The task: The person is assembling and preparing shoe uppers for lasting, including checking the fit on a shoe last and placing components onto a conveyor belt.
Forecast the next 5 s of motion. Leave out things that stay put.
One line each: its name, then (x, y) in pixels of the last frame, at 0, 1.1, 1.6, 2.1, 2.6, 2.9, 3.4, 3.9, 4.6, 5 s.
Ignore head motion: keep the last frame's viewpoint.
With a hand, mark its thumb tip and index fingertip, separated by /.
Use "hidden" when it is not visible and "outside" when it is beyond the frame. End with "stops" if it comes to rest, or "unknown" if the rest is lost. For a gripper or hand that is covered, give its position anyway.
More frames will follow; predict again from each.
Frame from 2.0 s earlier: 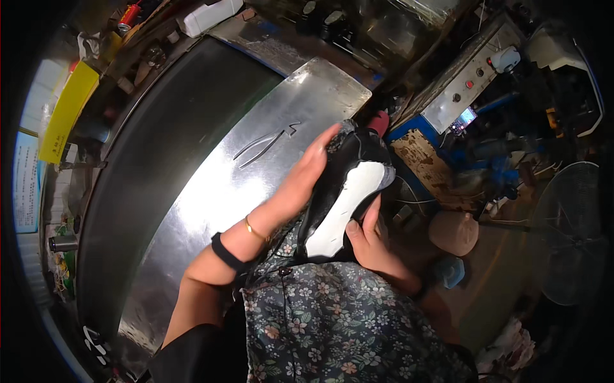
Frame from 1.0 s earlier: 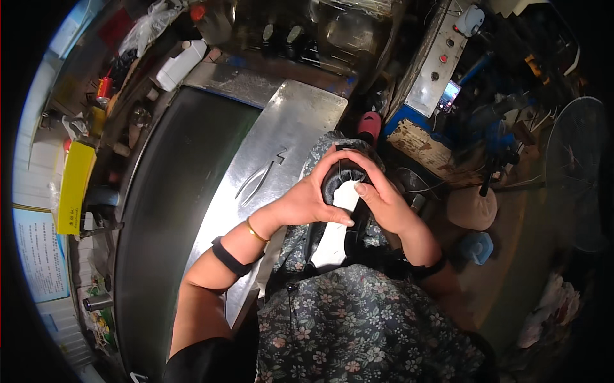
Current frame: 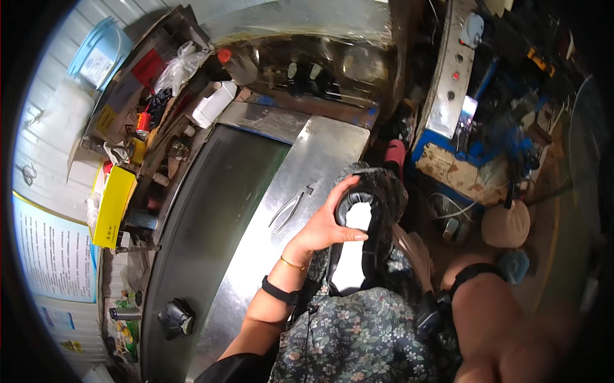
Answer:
black leather shoe on last: (353, 239) (393, 220) (353, 100) (345, 102) stops
left hand: (366, 241)/(357, 178) (331, 205)/(320, 189) unknown
right hand: (452, 268)/(447, 212) (461, 214)/(433, 206) (352, 111)/(370, 102) (374, 222)/(328, 216) (414, 331)/(361, 319) (401, 371)/(351, 366) outside (522, 319)/(535, 310) unknown

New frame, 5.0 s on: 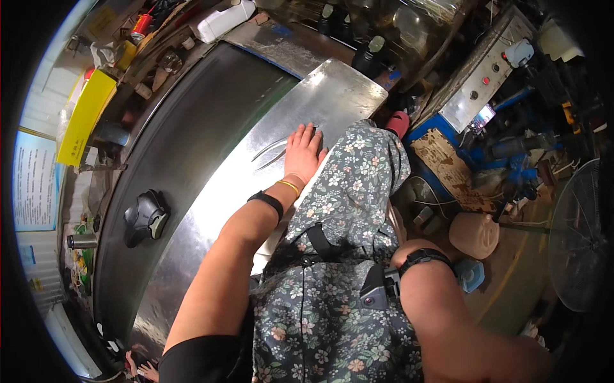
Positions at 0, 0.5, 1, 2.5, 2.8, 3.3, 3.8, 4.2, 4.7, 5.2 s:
black leather shoe on last: (146, 218) (146, 218) (146, 218) (206, 180) (370, 250) (426, 257) (392, 212) (381, 201) (376, 207) (339, 203)
left hand: (325, 149)/(320, 131) (326, 153)/(320, 135) (321, 158)/(317, 139) (272, 209)/(313, 205) (338, 125)/(362, 147) (380, 150)/(388, 150) (373, 163)/(371, 124) (374, 170)/(370, 136) (373, 163)/(368, 130) (321, 165)/(308, 168)

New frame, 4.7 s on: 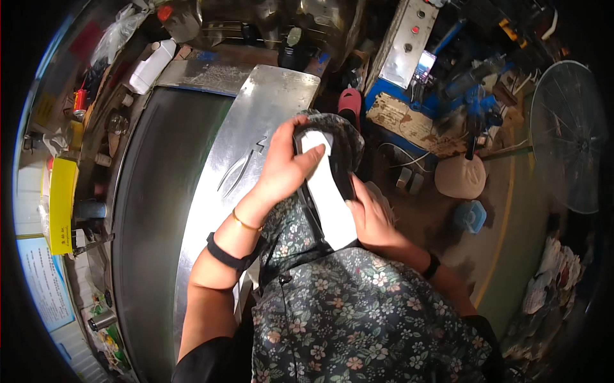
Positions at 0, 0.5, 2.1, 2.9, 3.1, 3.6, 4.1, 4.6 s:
black leather shoe on last: (326, 190) (293, 195) (312, 198) (193, 101) (207, 45) (222, 36) stops
left hand: (318, 150)/(304, 122) (273, 170)/(263, 177) (318, 193)/(301, 123) (170, 91)/(148, 62) (207, 39)/(188, 31) (206, 57)/(194, 47) (266, 144)/(268, 136) unknown
right hand: (348, 204)/(351, 176) (302, 204)/(322, 163) (316, 188)/(314, 137) (285, 145)/(279, 140) (284, 153)/(278, 148) (282, 157)/(275, 148) (285, 152)/(284, 147) (272, 187)/(271, 179)

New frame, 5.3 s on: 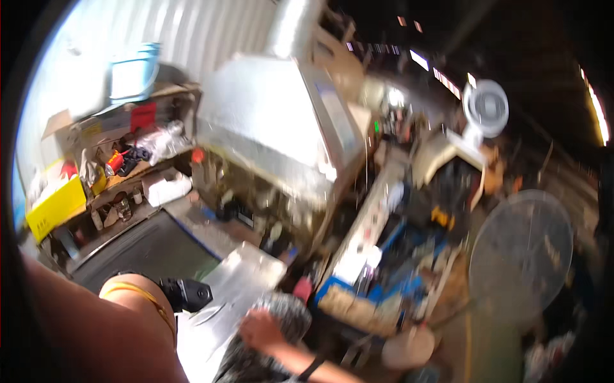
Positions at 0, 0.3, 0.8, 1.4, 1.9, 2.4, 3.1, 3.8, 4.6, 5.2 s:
black leather shoe on last: (81, 332) (81, 332) (81, 332) (81, 332) (81, 332) (81, 332) (81, 332) (88, 328) (268, 339) (279, 332)
left hand: (143, 356)/(58, 252) outside/(90, 336) outside outside outside (199, 244)/(227, 212) (152, 239)/(165, 247) (99, 335)/(90, 336) (271, 331)/(269, 300) (275, 312)/(274, 307)
right hand: (244, 332)/(244, 329) (238, 331)/(237, 324) (241, 332)/(240, 326) (248, 333)/(245, 323) (250, 331)/(244, 324) (249, 328)/(246, 326) (254, 330)/(251, 326) (243, 327)/(242, 324) (277, 318)/(283, 305) (282, 321)/(287, 308)

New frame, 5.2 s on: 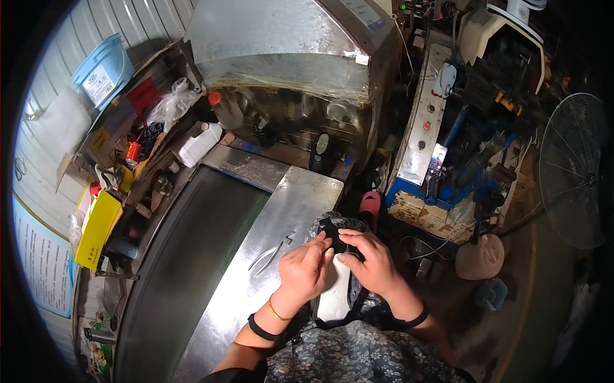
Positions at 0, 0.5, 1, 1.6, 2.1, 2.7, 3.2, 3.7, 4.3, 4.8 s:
black leather shoe on last: (336, 276) (339, 274) (347, 273) (343, 281) (342, 280) (333, 288) (333, 285) (332, 286) (340, 279) (332, 280)
left hand: (330, 249)/(328, 244) (350, 267)/(340, 218) (352, 264)/(336, 215) (345, 283)/(327, 231) (344, 269)/(323, 232) (319, 261)/(308, 233) (326, 266)/(315, 233) (332, 270)/(321, 237) (342, 255)/(329, 228) (320, 249)/(320, 230)
right hand: (339, 259)/(344, 240) (349, 241)/(353, 231) (343, 240)/(352, 230) (338, 265)/(337, 245) (338, 253)/(336, 232) (344, 273)/(341, 266) (354, 293)/(344, 274) (359, 304)/(352, 289) (346, 266)/(349, 248) (347, 275)/(347, 258)

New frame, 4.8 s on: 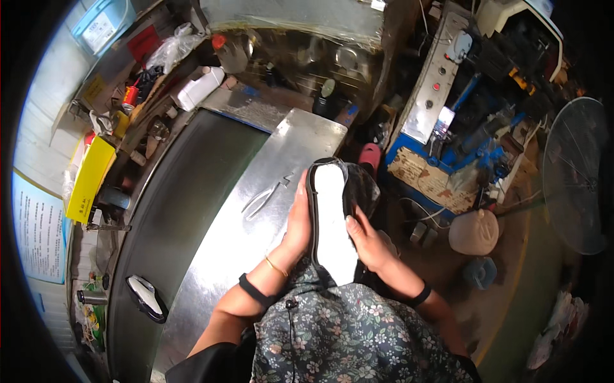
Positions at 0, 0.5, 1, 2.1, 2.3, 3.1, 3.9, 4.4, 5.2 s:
black leather shoe on last: (332, 222) (331, 222) (339, 231) (341, 229) (326, 231) (294, 227) (261, 83) (287, 73) (287, 73)
black leather shoe on last: (147, 298) (147, 298) (147, 298) (147, 298) (147, 298) (147, 298) (147, 298) (147, 298) (150, 257)
left hand: (321, 185)/(322, 167) (316, 229)/(303, 203) (343, 174)/(354, 173) (355, 188)/(359, 172) (335, 188)/(342, 172) (268, 163)/(294, 160) (260, 83)/(245, 72) (261, 97)/(263, 95) (157, 264)/(158, 267)
right hand: (347, 219)/(348, 202) (332, 229)/(349, 203) (374, 203)/(357, 195) (338, 265)/(358, 229) (331, 259)/(345, 220) (286, 217)/(294, 178) (305, 197)/(299, 191) (309, 196)/(302, 191) (289, 198)/(285, 193)

